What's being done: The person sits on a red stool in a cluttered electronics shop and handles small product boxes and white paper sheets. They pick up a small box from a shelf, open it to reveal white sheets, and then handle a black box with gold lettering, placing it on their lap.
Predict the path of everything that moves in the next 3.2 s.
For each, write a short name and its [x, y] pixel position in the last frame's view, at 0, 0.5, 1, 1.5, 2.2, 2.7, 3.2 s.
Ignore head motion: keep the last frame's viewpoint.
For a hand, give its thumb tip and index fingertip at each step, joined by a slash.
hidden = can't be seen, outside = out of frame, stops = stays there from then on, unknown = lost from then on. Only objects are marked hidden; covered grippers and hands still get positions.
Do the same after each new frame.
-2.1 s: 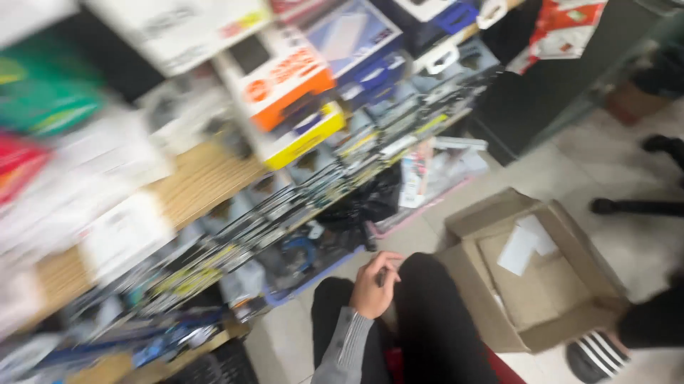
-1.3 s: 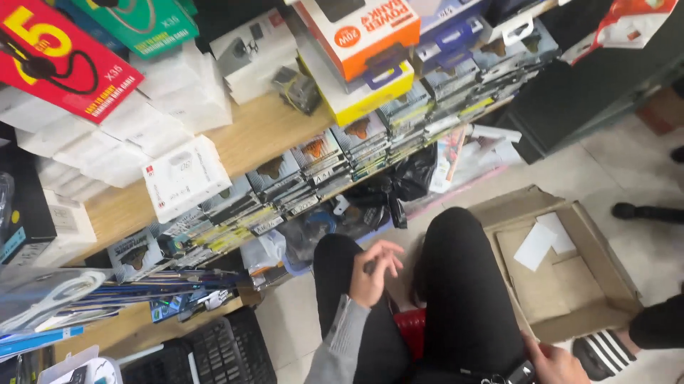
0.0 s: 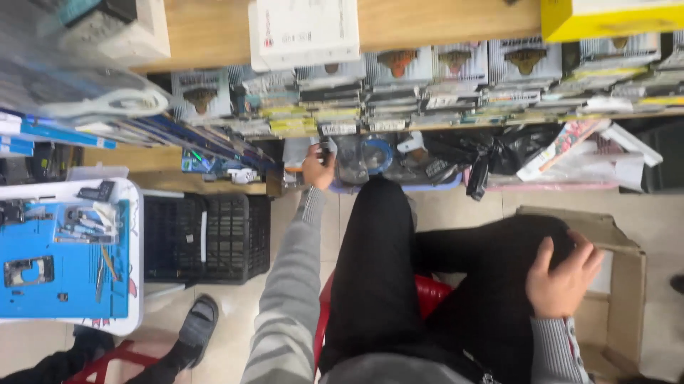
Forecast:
silver and black screen protector box: [201, 95] [201, 95] [201, 95] [201, 95] [201, 95] [200, 94] [242, 201]
left hand: [332, 153]/[321, 146] [320, 154]/[305, 144] [315, 159]/[311, 142] [229, 161]/[244, 154] [188, 113]/[228, 126] [191, 113]/[204, 112] [234, 246]/[229, 220]

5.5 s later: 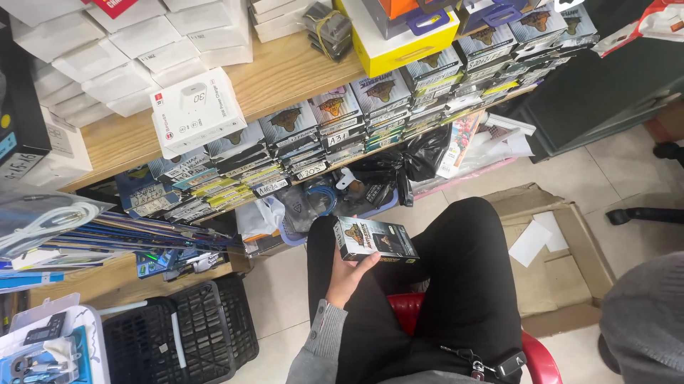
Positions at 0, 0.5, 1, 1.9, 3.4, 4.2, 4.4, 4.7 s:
silver and black screen protector box: [376, 240] [378, 241] [376, 244] [383, 234] [385, 232] [386, 226] [385, 226] [387, 240]
left hand: [385, 258]/[355, 222] [380, 257]/[356, 220] [381, 259]/[354, 220] [395, 250]/[376, 214] [386, 244]/[386, 216] [392, 247]/[365, 213] [391, 247]/[361, 217] [403, 262]/[365, 229]

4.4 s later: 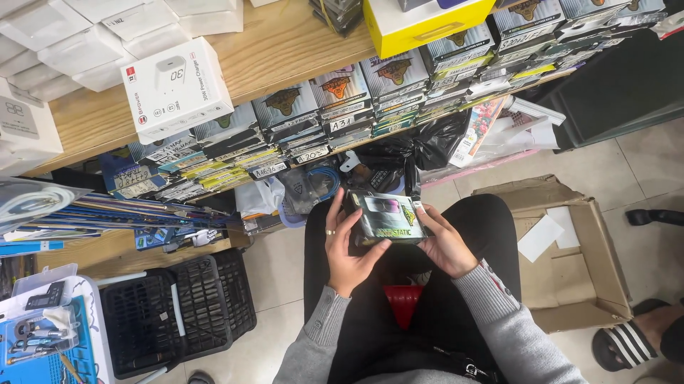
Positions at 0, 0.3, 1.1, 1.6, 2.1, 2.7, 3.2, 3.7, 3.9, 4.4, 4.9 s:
silver and black screen protector box: [386, 218] [387, 231] [316, 218] [389, 293] [394, 301] [389, 294] [406, 269] [407, 250] [419, 217] [431, 211] [590, 221]
stack of white paper sleeves: hidden hidden [415, 207] [396, 220] [378, 227] [374, 223] [339, 211] [314, 217] [317, 216] stops
left hand: [389, 242]/[360, 209] [402, 258]/[364, 221] [272, 219]/[283, 205] [401, 238]/[410, 247] [413, 245]/[391, 220] [390, 229]/[373, 211] [345, 204]/[334, 197] [298, 209]/[315, 197] [303, 206]/[319, 196] stops
right hand: [420, 207]/[412, 205] [421, 208]/[408, 206] [441, 200]/[432, 190] [423, 212]/[419, 201] [405, 222]/[402, 213] [400, 214]/[398, 216] [389, 259]/[389, 244] [397, 253]/[397, 223] [403, 234]/[408, 208] [421, 215]/[452, 187] [574, 220]/[579, 219]

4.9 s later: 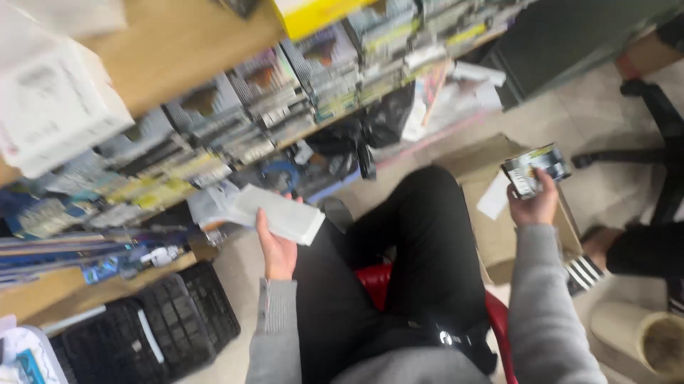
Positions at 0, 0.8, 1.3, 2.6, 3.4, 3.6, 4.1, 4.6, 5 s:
silver and black screen protector box: [537, 171] [501, 226] stops
stack of white paper sleeves: [277, 214] [280, 214] [283, 215] [370, 278] [373, 267] [370, 271] [365, 282] [370, 289] [372, 297]
single white paper sleeve: hidden hidden hidden hidden hidden hidden [392, 264] [383, 243] [386, 243]
left hand: [258, 205]/[274, 191] [268, 205]/[282, 190] [277, 207]/[287, 190] [388, 283]/[368, 255] [392, 274]/[370, 248] [390, 272]/[369, 247] [371, 261]/[353, 242] [350, 253]/[363, 239] [387, 264]/[381, 252]
right hand: [523, 172]/[527, 169] [467, 226]/[480, 218] [457, 228]/[457, 217] [390, 233]/[390, 226] [395, 223]/[391, 224] [387, 236]/[385, 234] [398, 218]/[398, 216] [412, 209]/[409, 205] [414, 199]/[404, 206]

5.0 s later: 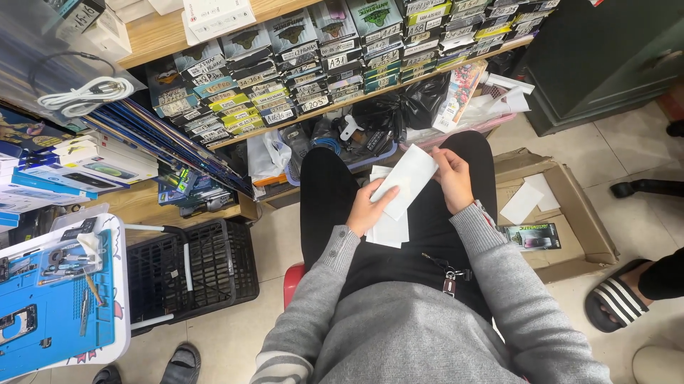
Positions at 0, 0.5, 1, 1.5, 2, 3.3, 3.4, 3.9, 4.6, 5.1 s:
single white paper sleeve: [405, 181] [407, 190] [399, 185] [397, 201] [393, 194] [394, 198] [395, 200] [390, 197] [397, 204] [394, 202]
black screen protector with gold lettering: hidden [430, 158] [446, 138] [412, 164] [404, 159] [405, 163] [408, 164] [402, 157] [413, 167] [409, 165]
left hand: [403, 189]/[399, 186] [408, 193]/[406, 192] [399, 186]/[397, 185] [399, 180]/[403, 196] [393, 179]/[397, 194] [397, 181]/[398, 194] [399, 181]/[400, 195] [392, 180]/[394, 194] [405, 185]/[404, 200] [401, 183]/[401, 197]
right hand: [435, 149]/[425, 157] [438, 146]/[432, 148] [470, 138]/[463, 143] [431, 149]/[427, 163] [430, 154]/[433, 128] [437, 147]/[416, 147] [436, 147]/[421, 136] [395, 181]/[383, 170] [436, 148]/[419, 141] [407, 168]/[403, 144]

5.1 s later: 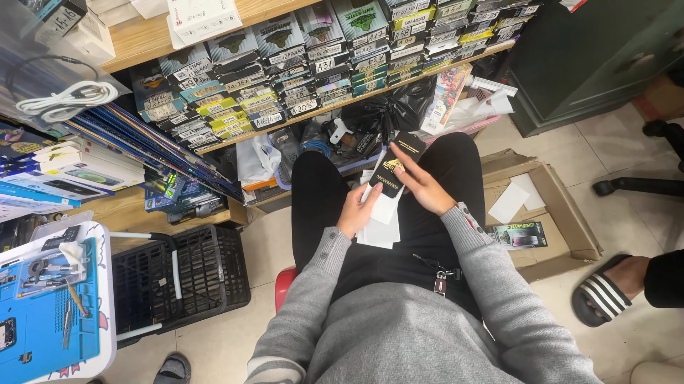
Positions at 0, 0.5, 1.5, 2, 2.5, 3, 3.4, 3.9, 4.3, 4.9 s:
single white paper sleeve: [383, 202] [380, 197] [380, 198] [371, 193] [376, 196] [384, 199] [379, 197] [383, 200] [386, 204] [382, 199]
black screen protector with gold lettering: [397, 164] [392, 159] [388, 160] [374, 153] [383, 155] [394, 162] [386, 155] [396, 162] [401, 166] [394, 160]
left hand: [389, 183]/[390, 196] [381, 181]/[383, 194] [382, 179]/[385, 192] [370, 175]/[376, 184] [378, 177]/[382, 191] [387, 182]/[388, 197] [378, 178]/[382, 193] [386, 181]/[388, 196] [392, 185]/[391, 199] [382, 181]/[383, 198]
right hand: [395, 168]/[390, 144] [387, 179]/[373, 172] [388, 174]/[382, 149] [380, 191]/[369, 179] [404, 161]/[390, 163] [415, 155]/[416, 131] [382, 183]/[373, 164] [405, 161]/[392, 161] [417, 152]/[419, 127] [386, 181]/[372, 171]

